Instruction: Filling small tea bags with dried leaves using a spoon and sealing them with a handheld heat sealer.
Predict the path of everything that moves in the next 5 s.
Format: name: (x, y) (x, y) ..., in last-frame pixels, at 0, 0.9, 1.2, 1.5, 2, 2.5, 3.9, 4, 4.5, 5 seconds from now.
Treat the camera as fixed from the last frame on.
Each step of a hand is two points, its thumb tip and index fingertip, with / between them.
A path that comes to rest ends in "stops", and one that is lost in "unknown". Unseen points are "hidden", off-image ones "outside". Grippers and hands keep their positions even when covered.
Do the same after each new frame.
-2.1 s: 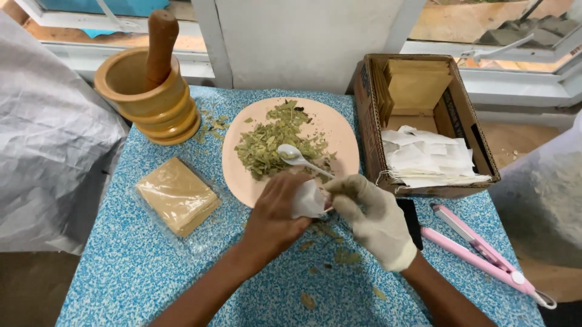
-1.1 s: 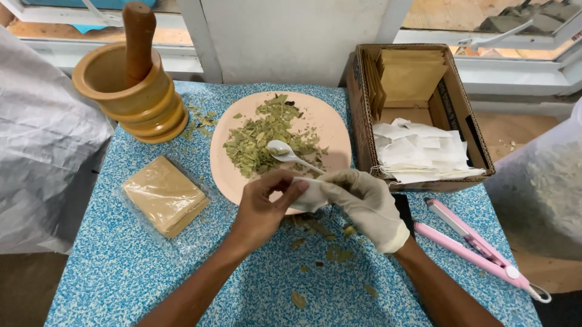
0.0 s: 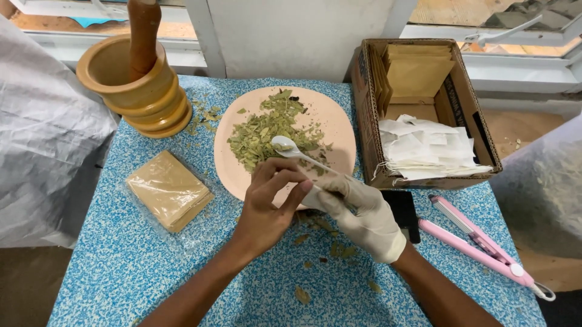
small white tea bag: (314, 197) (320, 200) (326, 199) (332, 195) (328, 203) (326, 206) (322, 179) (322, 180) (321, 185) (317, 185)
pink handheld heat sealer: (476, 243) (476, 243) (476, 243) (476, 243) (476, 243) (476, 243) (473, 240) (478, 242) (425, 219) (357, 186)
left hand: (309, 180)/(309, 182) (312, 186)/(312, 186) (314, 190)/(316, 188) (312, 196)/(318, 193) (322, 202)/(320, 168) (321, 200)/(318, 192) (306, 187)/(306, 176) stops
right hand: (314, 189)/(309, 190) (322, 191)/(321, 181) (331, 182)/(331, 172) (338, 178)/(341, 169) (323, 191)/(324, 182) (326, 187)/(327, 177) (447, 246)/(472, 213) (454, 249)/(479, 217) (396, 235)/(396, 181) (338, 201)/(334, 151)

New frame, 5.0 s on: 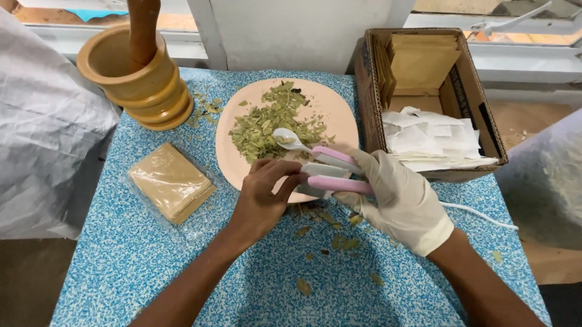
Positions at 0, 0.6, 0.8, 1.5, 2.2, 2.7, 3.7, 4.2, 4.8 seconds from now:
small white tea bag: (318, 178) (318, 197) (318, 198) (319, 198) (322, 199) stops
pink handheld heat sealer: (359, 177) (357, 185) (356, 186) (354, 186) (355, 188) (359, 189) stops
left hand: (304, 181)/(304, 170) (308, 190)/(310, 178) (308, 189)/(310, 177) (310, 190)/(312, 178) (311, 194)/(313, 183) (313, 195)/(312, 189) (308, 190)/(318, 182) (311, 191)/(319, 181) (316, 193)/(321, 186)
right hand: (340, 193)/(336, 143) (345, 200)/(344, 164) (347, 200)/(345, 167) (344, 201)/(343, 164) (343, 203)/(343, 170) (346, 203)/(346, 173) (346, 203)/(347, 174) (348, 210)/(349, 177) (347, 207)/(349, 172)

